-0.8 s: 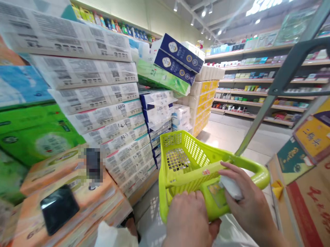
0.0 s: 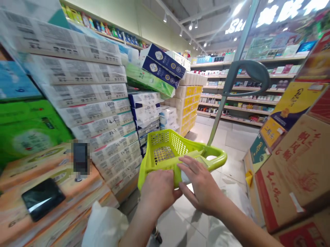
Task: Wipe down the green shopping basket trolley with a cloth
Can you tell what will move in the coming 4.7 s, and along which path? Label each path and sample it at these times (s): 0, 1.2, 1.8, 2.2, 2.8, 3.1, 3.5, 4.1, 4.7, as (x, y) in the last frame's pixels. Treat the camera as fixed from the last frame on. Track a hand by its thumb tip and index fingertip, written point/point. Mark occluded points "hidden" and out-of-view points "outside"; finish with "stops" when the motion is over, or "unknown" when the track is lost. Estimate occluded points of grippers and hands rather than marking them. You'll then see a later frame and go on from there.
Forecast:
green shopping basket trolley: (173, 156) (180, 170) (176, 167) (174, 167) (175, 170) (176, 171) (176, 171) (177, 164) (182, 164)
white wiping cloth: (185, 176) (179, 153) (179, 167) (183, 175) (193, 175) (199, 173) (204, 169) (180, 178) (184, 178)
left hand: (181, 185)/(172, 182) (182, 187)/(168, 180) (181, 187)/(167, 179) (181, 186)/(168, 180) (181, 188)/(166, 181) (181, 190)/(166, 183) (177, 193)/(163, 186) (176, 196)/(162, 188) (179, 198)/(164, 189)
right hand: (185, 178)/(178, 165) (178, 154)/(181, 159) (180, 168)/(175, 162) (185, 178)/(179, 169) (195, 180)/(188, 168) (200, 177)/(194, 166) (205, 174)/(198, 164) (184, 179)/(176, 171) (187, 178)/(179, 170)

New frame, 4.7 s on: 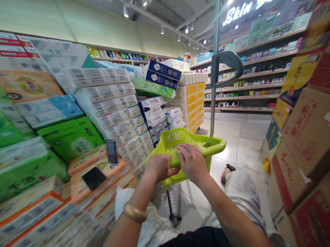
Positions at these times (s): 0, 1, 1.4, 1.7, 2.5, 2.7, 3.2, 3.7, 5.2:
green shopping basket trolley: (180, 145) (180, 153) (180, 151) (180, 151) (179, 150) (179, 150) (179, 150) (180, 151) (181, 161)
white wiping cloth: (180, 152) (198, 153) (204, 151) (200, 152) (189, 154) (200, 153) (201, 152) (208, 153) (189, 144)
left hand: (179, 168)/(169, 165) (171, 153)/(171, 148) (183, 153)/(184, 151) (182, 154)/(182, 151) (180, 154)/(181, 150) (180, 154)/(181, 150) (180, 155)/(181, 150) (178, 156)/(180, 151) (190, 173)/(178, 141)
right hand: (182, 152)/(177, 148) (199, 155)/(193, 150) (204, 154)/(197, 149) (195, 159)/(189, 153) (193, 158)/(186, 153) (200, 156)/(194, 147) (199, 154)/(194, 147) (206, 152)/(199, 149) (190, 137)/(184, 137)

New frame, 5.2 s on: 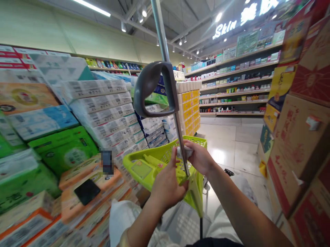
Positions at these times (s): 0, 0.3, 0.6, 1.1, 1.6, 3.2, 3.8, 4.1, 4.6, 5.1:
green shopping basket trolley: (178, 168) (179, 164) (179, 163) (176, 161) (177, 165) (175, 166) (173, 168) stops
white wiping cloth: (185, 152) (185, 164) (188, 164) (183, 154) (184, 133) hidden (155, 110) (179, 100) (139, 97) (162, 91)
left hand: (188, 180)/(174, 148) (182, 178)/(173, 149) (183, 174)/(176, 151) (182, 177)/(181, 163) (173, 158)/(170, 141) (170, 136)/(160, 109) (167, 140)/(159, 110) (167, 122)/(159, 105) (156, 112)/(148, 90) (159, 113)/(144, 89)
right hand: (185, 145)/(180, 144) (184, 156)/(179, 158) (185, 167)/(186, 156) (180, 154)/(183, 140) (182, 128)/(182, 122) unknown

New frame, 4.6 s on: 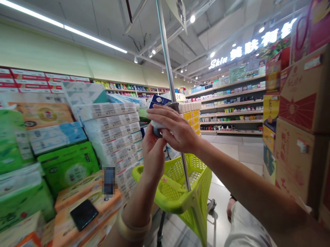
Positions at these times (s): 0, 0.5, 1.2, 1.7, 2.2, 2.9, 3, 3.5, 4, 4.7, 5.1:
white wiping cloth: (157, 125) (173, 120) (187, 161) (187, 171) (183, 181) (176, 191) (176, 191) (177, 192) (171, 197) (167, 197) (168, 195)
left hand: (167, 135)/(163, 119) (170, 135)/(159, 117) (181, 165)/(174, 148) (185, 180)/(181, 159) (179, 185)/(177, 164) (169, 191)/(167, 174) (170, 192)/(167, 174) (173, 193)/(170, 189) (168, 193)/(168, 195) (164, 201)/(160, 192) (165, 200)/(161, 189)
right hand: (165, 126)/(144, 115) (174, 129)/(167, 111) (184, 156)/(180, 155) (185, 168)/(181, 166) (182, 183)/(177, 180) (179, 199)/(172, 187) (178, 199)/(172, 182) (179, 202)/(177, 183) (173, 203)/(168, 195) (168, 212)/(165, 191) (167, 202)/(164, 203)

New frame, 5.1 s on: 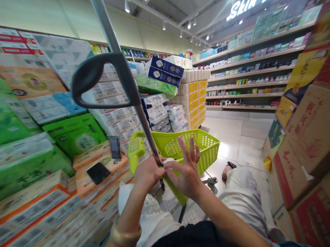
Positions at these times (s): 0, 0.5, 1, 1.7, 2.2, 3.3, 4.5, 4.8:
white wiping cloth: (169, 162) (170, 163) (175, 161) (172, 166) hidden (178, 165) (187, 169) (174, 173)
left hand: (166, 166)/(162, 157) (167, 167)/(163, 158) (162, 169)/(158, 162) (160, 167)/(155, 161) (169, 179)/(172, 161) (168, 179)/(170, 163) (165, 183)/(170, 162) (167, 182)/(172, 164)
right hand: (167, 168)/(165, 169) (171, 168)/(165, 158) (175, 164)/(170, 155) (171, 169)/(166, 163) (172, 169)/(167, 162) (179, 168)/(173, 159) (186, 170)/(182, 165) (175, 175)/(169, 169)

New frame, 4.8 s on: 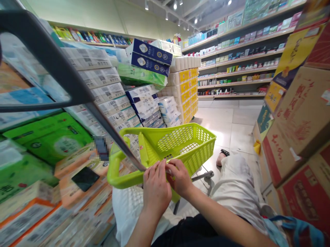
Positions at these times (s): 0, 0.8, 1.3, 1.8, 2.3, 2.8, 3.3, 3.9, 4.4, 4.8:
white wiping cloth: (170, 170) (176, 175) (173, 169) (169, 163) hidden hidden hidden hidden hidden (181, 153)
left hand: (162, 181)/(166, 161) (165, 181)/(169, 162) (165, 180)/(168, 162) (167, 182)/(171, 164) (166, 179)/(168, 163) (165, 173)/(166, 163) (167, 171)/(167, 162) (164, 168)/(165, 160) stops
right hand: (171, 172)/(164, 167) (177, 174)/(172, 171) (171, 180)/(167, 181) (173, 166)/(167, 159) (175, 167)/(166, 160) (173, 164)/(165, 159) (172, 163)/(165, 157) (171, 161)/(163, 157) (177, 159)/(169, 155) (184, 157)/(177, 153)

